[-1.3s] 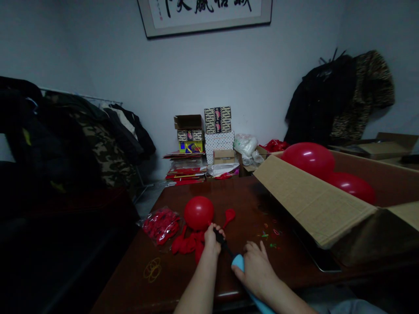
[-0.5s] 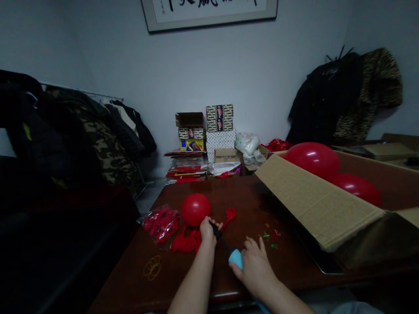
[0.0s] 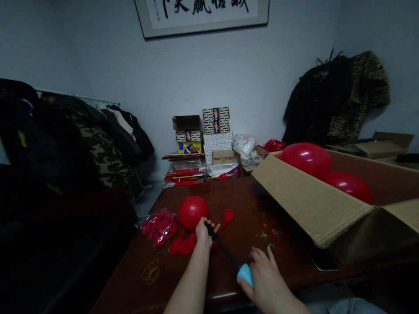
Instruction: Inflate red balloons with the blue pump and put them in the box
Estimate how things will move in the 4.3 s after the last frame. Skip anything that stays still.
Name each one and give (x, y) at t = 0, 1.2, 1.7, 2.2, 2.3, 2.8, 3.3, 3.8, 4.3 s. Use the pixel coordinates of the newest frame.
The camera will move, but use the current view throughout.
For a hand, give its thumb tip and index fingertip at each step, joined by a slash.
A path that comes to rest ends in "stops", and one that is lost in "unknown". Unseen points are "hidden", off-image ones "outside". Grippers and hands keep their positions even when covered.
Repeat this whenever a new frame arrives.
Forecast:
blue hand pump: (244, 275) (246, 282) (237, 268) (229, 262) (231, 263) (249, 281) (236, 268) (229, 261) (250, 282)
right hand: (241, 276)/(248, 269) (243, 285)/(250, 278) (232, 265)/(239, 259) (223, 258)/(231, 251) (226, 261)/(234, 254) (247, 289)/(253, 280) (231, 267)/(238, 259) (224, 258)/(232, 252) (249, 292)/(255, 276)

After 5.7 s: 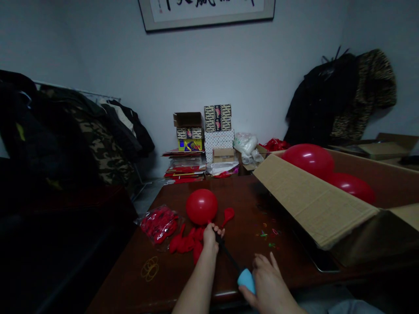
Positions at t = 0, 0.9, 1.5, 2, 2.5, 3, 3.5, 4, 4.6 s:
blue hand pump: (245, 279) (231, 258) (239, 273) (250, 288) (230, 264) (233, 263) (236, 262) (241, 271) (242, 273)
right hand: (242, 285)/(251, 276) (222, 252)/(230, 245) (235, 279)/(242, 269) (248, 297)/(253, 282) (221, 257)/(228, 246) (224, 252)/(233, 246) (227, 251)/(236, 245) (236, 270)/(244, 264) (238, 274)/(245, 263)

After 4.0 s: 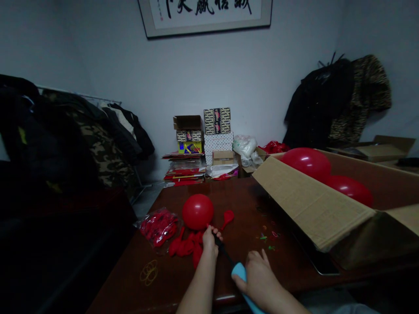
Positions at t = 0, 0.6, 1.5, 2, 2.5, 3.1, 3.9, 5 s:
inflated red balloon: (198, 212) (195, 213) (197, 210) (196, 210) (199, 210) (190, 205) (200, 211) (195, 209)
blue hand pump: (240, 274) (241, 275) (234, 276) (245, 283) (230, 262) (231, 268) (230, 262) (247, 281)
left hand: (211, 224)/(212, 229) (209, 227)/(209, 232) (207, 225)/(208, 230) (206, 222)/(206, 225) (211, 222)/(211, 227) (200, 214)/(199, 218) (212, 228)/(212, 233) (207, 219)/(207, 224)
right hand: (234, 272)/(243, 267) (237, 276)/(244, 265) (229, 282)/(239, 269) (243, 294)/(247, 275) (221, 256)/(229, 247) (234, 286)/(242, 275) (229, 267)/(238, 260) (256, 305)/(261, 290)

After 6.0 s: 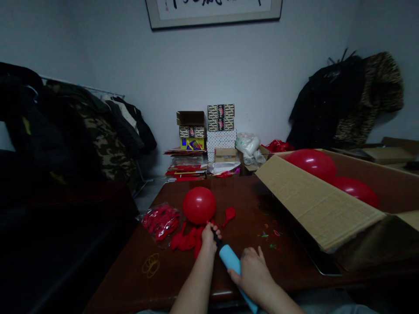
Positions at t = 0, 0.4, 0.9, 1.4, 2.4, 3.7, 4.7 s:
blue hand pump: (231, 261) (249, 282) (239, 269) (229, 257) (249, 281) (230, 255) (250, 277)
right hand: (232, 269)/(241, 261) (260, 310)/(265, 291) (244, 282)/(249, 271) (228, 261)/(237, 254) (259, 306)/(263, 290) (229, 259)/(237, 251) (260, 299)/(265, 290)

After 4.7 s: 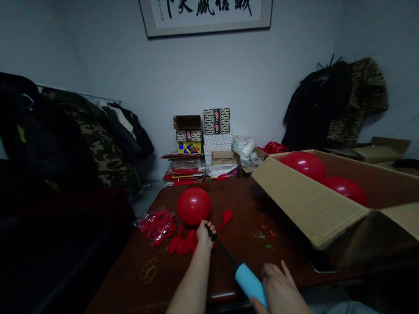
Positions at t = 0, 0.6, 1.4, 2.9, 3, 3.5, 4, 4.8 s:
blue hand pump: (245, 277) (234, 265) (235, 272) (224, 257) (224, 258) (244, 276) (245, 274) (232, 255)
left hand: (205, 219)/(206, 223) (205, 220)/(206, 225) (204, 220)/(204, 226) (206, 223)/(206, 228) (206, 223)/(206, 227) (206, 215)/(205, 219) (206, 219)/(206, 223) (211, 224)/(212, 229)
right hand: (255, 298)/(260, 289) (237, 273)/(243, 265) (241, 285)/(249, 279) (221, 258)/(230, 251) (222, 260)/(230, 254) (255, 299)/(259, 287) (255, 291)/(258, 280) (232, 260)/(239, 253)

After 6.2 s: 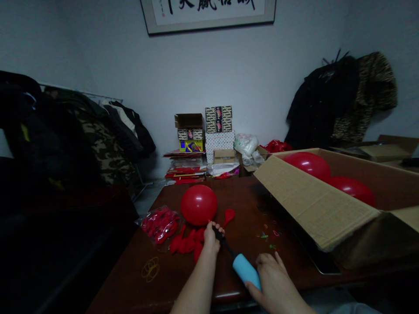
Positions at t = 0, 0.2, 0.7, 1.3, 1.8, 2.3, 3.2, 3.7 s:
blue hand pump: (244, 268) (240, 262) (235, 261) (252, 283) (243, 268) (233, 255) (252, 276) (243, 265)
right hand: (250, 281)/(254, 270) (243, 270)/(248, 261) (236, 267)/(243, 259) (264, 305)/(267, 290) (249, 280)/(254, 268) (231, 259)/(240, 249) (262, 300)/(267, 283) (248, 280)/(254, 267)

